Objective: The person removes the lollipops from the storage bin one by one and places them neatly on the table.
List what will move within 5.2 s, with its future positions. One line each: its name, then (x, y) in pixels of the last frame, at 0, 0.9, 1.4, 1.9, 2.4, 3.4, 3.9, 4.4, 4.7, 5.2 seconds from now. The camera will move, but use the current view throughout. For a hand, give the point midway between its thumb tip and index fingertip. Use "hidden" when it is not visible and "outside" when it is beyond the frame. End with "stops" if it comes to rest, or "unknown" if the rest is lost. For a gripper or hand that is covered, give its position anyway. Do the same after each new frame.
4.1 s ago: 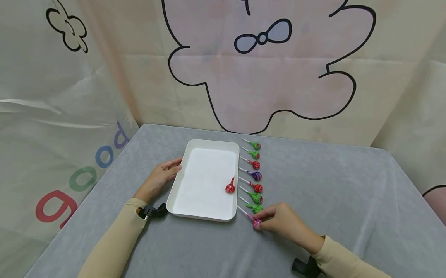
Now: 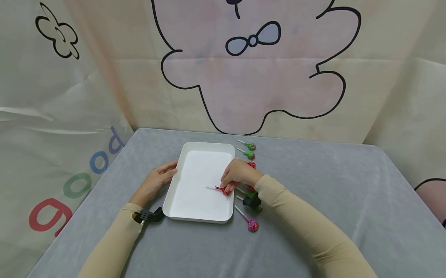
red lollipop: (225, 190) (223, 191) (222, 191) (225, 186) (235, 178) (254, 156) (257, 141) (254, 135) (253, 137) (252, 140)
right hand: (224, 186) (228, 193) (227, 193) (229, 190) (239, 181) (260, 156) (262, 140) (260, 135) (259, 138) (257, 140)

